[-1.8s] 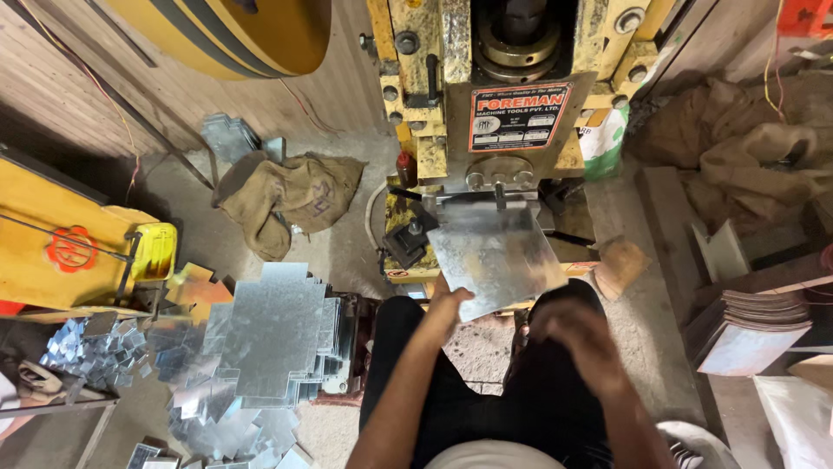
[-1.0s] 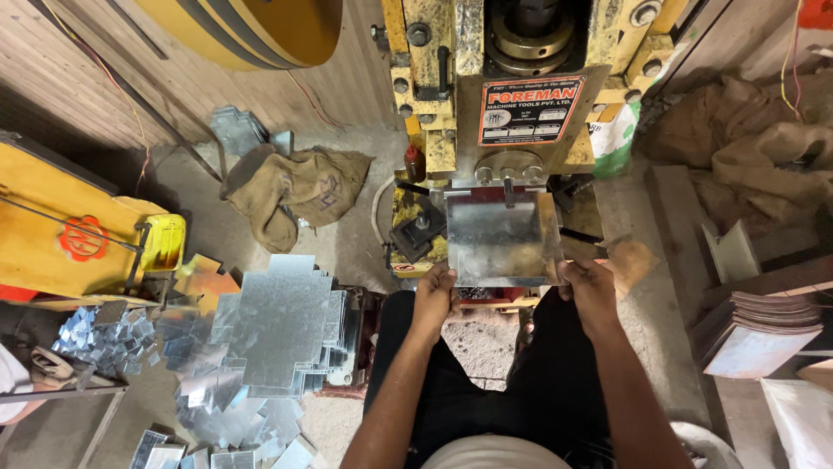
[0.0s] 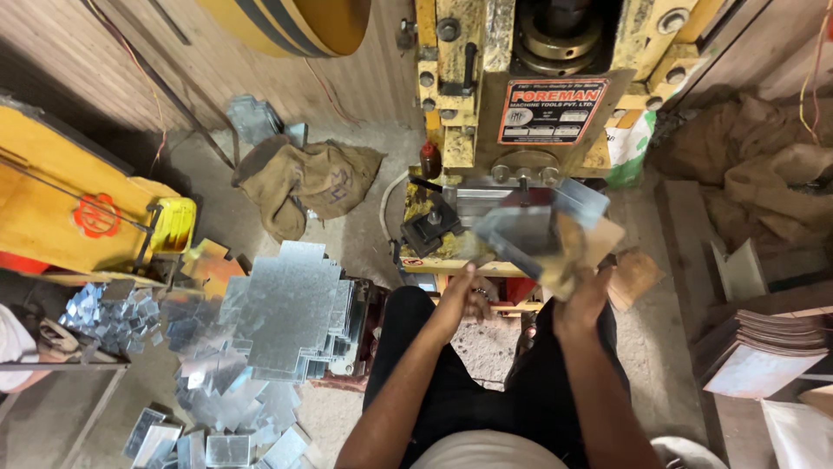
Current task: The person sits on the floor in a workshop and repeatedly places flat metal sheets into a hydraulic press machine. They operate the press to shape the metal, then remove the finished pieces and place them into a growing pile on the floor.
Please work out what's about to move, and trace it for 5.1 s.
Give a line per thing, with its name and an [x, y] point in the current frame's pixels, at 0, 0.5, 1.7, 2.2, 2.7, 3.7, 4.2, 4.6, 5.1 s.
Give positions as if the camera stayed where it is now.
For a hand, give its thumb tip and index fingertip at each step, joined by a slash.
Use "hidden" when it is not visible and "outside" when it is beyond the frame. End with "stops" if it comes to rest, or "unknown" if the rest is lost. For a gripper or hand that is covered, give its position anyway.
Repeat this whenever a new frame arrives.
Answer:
notched galvanized metal sheet: [547, 237] [509, 238] [528, 283] [513, 234] [511, 218] [512, 272] outside hidden hidden
left hand: [468, 264]/[486, 262] [470, 267]/[464, 246] [460, 259]/[482, 270] [480, 269]/[456, 238] [473, 247]/[454, 228] [470, 334]/[452, 295] [414, 296]/[403, 276] [294, 303]/[258, 297] [286, 301]/[249, 296]
right hand: [582, 262]/[591, 246] [523, 277]/[513, 280] [620, 261]/[564, 248] [533, 261]/[553, 249] [538, 252]/[568, 219] [556, 271]/[560, 256] [387, 441]/[366, 454] [438, 357]/[417, 353] [497, 323]/[484, 315]

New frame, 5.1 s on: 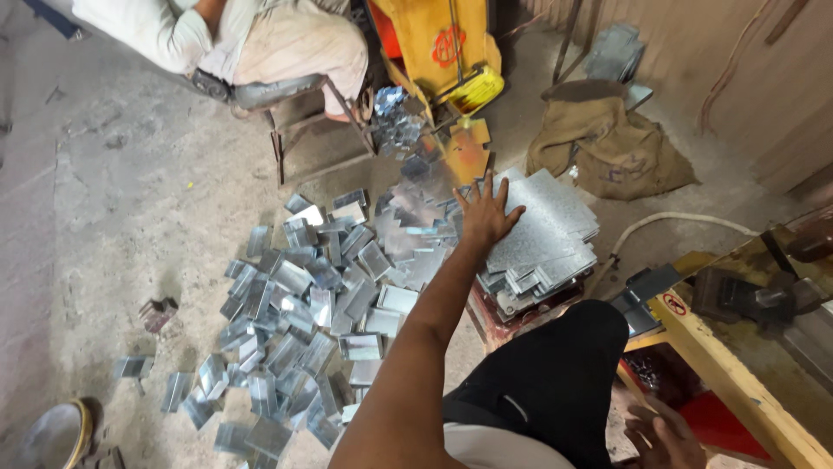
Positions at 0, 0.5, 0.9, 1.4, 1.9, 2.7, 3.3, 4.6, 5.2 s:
notched galvanized metal sheet: [531, 224] [512, 228] [509, 222] [510, 205] [559, 217] [763, 399] [800, 411] [831, 402] [794, 404]
left hand: [522, 208]/[502, 178] [534, 237]/[510, 199] [524, 245]/[510, 207] [470, 191]/[460, 187] [509, 196]/[494, 200] [666, 381]/[659, 359] [679, 349]/[686, 358] [716, 348]/[717, 389] [719, 421]/[729, 383]
right hand: [659, 418]/[650, 397] [639, 403]/[629, 387] [627, 394]/[618, 377] [640, 404]/[628, 390] [640, 415]/[626, 398] outside outside outside outside

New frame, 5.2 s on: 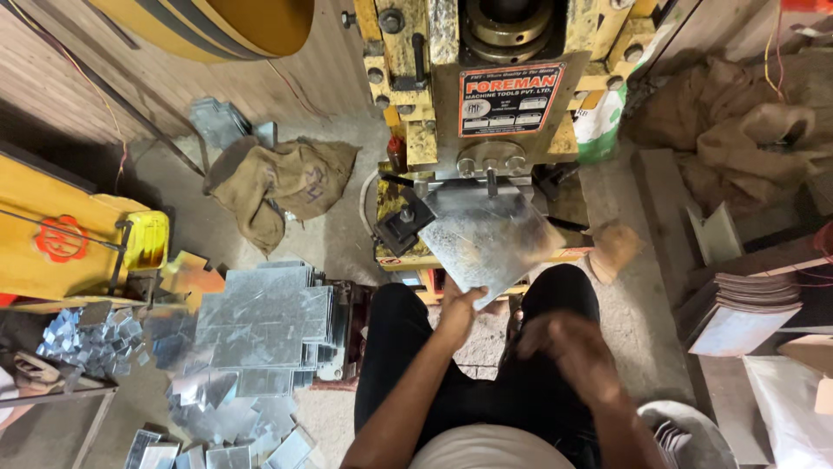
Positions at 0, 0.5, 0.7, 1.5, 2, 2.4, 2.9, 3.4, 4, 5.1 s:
notched galvanized metal sheet: [489, 241] [487, 234] [487, 230] [483, 227] [476, 218] [482, 221] [486, 199] [506, 267] [486, 200] [490, 254]
left hand: [486, 288]/[469, 259] [441, 269]/[443, 260] [439, 261]/[443, 250] [405, 250]/[451, 273] [441, 256]/[425, 240] [453, 287]/[463, 277] [484, 214]/[496, 239] [430, 245]/[459, 248] [450, 231]/[438, 207] [449, 297]/[434, 272]
right hand: [559, 326]/[532, 328] [544, 266]/[549, 243] [546, 261]/[546, 242] [548, 214]/[538, 213] [495, 260]/[490, 259] [499, 258]/[496, 263] [528, 253]/[504, 261] [561, 236]/[543, 230] [510, 227]/[539, 192] [537, 249]/[538, 237]

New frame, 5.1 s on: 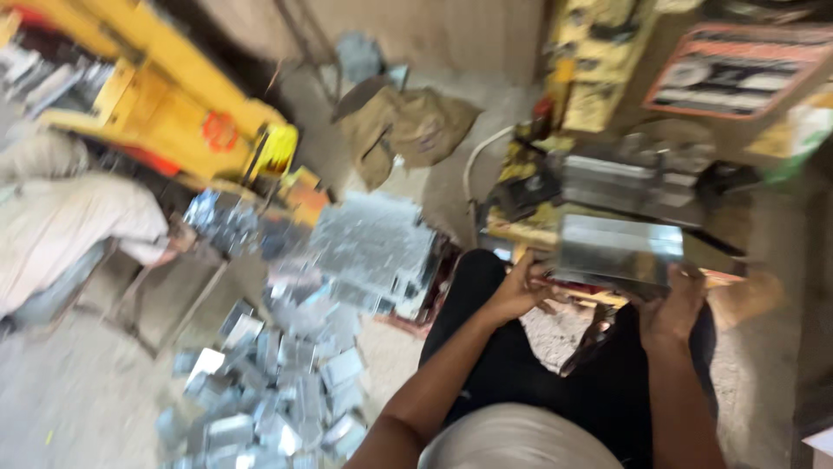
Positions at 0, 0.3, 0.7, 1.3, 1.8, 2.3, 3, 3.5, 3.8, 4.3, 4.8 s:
notched galvanized metal sheet: [617, 255] [563, 248] outside hidden hidden hidden hidden hidden hidden hidden hidden
notched galvanized metal sheet: [371, 246] [371, 246] [371, 246] [365, 258] [377, 250] [618, 263] [645, 233] [646, 226] [647, 221] [657, 229] [622, 248]
left hand: [554, 283]/[545, 253] [542, 311]/[544, 303] [535, 277]/[536, 266] [353, 264]/[330, 257] [349, 261]/[340, 259] [558, 247]/[551, 235] [570, 249]/[566, 255] [567, 228]/[578, 232] [557, 215]/[579, 245] [554, 221]/[588, 238] [570, 270]/[567, 248]
right hand: [679, 269]/[683, 256] [606, 277]/[616, 256] [421, 390]/[406, 379] [572, 297]/[563, 291] [560, 295]/[551, 295] [658, 307]/[662, 279] [700, 258]/[683, 250] [730, 246]/[685, 244] [748, 242]/[701, 228] [710, 247]/[704, 234] [698, 316]/[692, 300]

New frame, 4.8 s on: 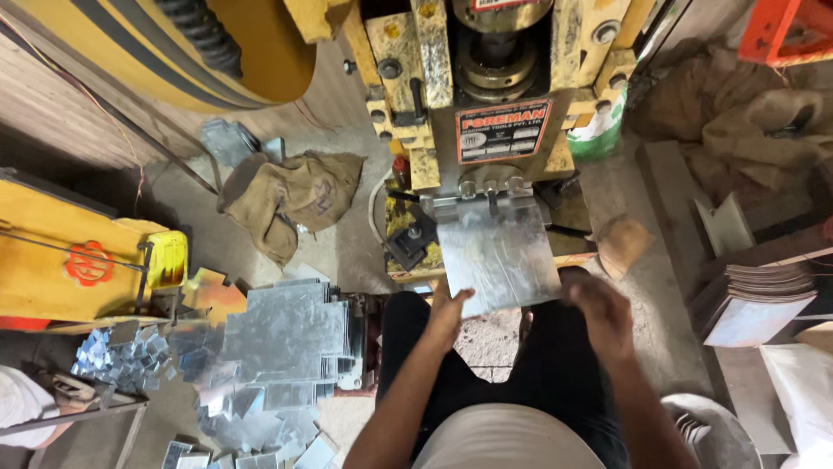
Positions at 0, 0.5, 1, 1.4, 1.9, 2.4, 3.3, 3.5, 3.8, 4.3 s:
notched galvanized metal sheet: [498, 258] [497, 241] [493, 246] [498, 231] [498, 239] [490, 236] [493, 219] [507, 267] [492, 266] [495, 219]
left hand: [471, 289]/[462, 269] [455, 294]/[462, 298] [438, 281]/[450, 280] [417, 271]/[456, 273] [465, 274]/[470, 277] [457, 275]/[448, 258] [491, 240]/[497, 256] [488, 286]/[485, 300] [410, 260]/[453, 265] [454, 253]/[445, 231]
right hand: [572, 295]/[564, 283] [552, 270]/[554, 282] [561, 255]/[544, 255] [576, 227]/[547, 230] [515, 284]/[512, 278] [509, 272]/[502, 274] [547, 271]/[509, 281] [566, 272]/[531, 269] [538, 259]/[533, 241] [520, 249]/[545, 210]

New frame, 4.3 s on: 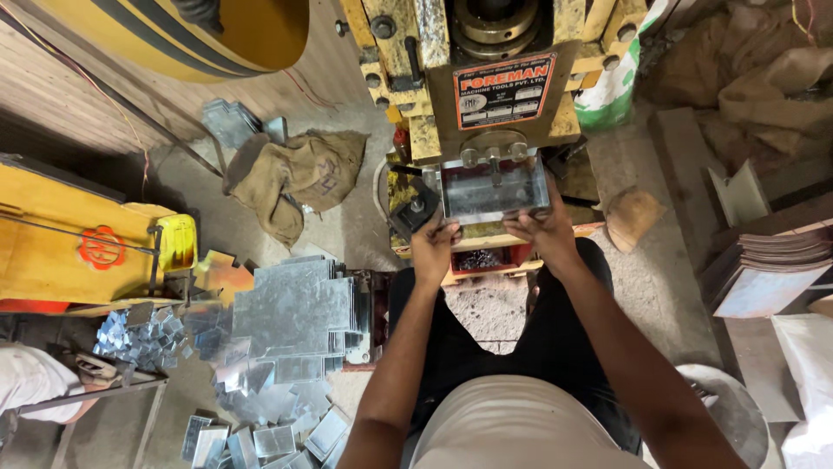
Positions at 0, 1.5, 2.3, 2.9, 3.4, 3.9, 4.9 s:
notched galvanized metal sheet: [495, 189] [477, 233] hidden hidden hidden hidden hidden
notched galvanized metal sheet: [293, 309] [293, 309] [288, 314] [281, 321] [490, 260] [498, 233] [498, 209]
left hand: [454, 226]/[445, 204] [441, 297]/[444, 286] [307, 305]/[279, 296] [258, 349]/[252, 348] [442, 273]/[427, 259] [457, 269]/[455, 259] [424, 244]/[449, 241]
right hand: [520, 218]/[545, 176] [523, 240]/[525, 226] [415, 324]/[398, 333] [485, 293]/[472, 290] [539, 305]/[546, 249] [536, 256]/[556, 222] [572, 192]/[536, 194]

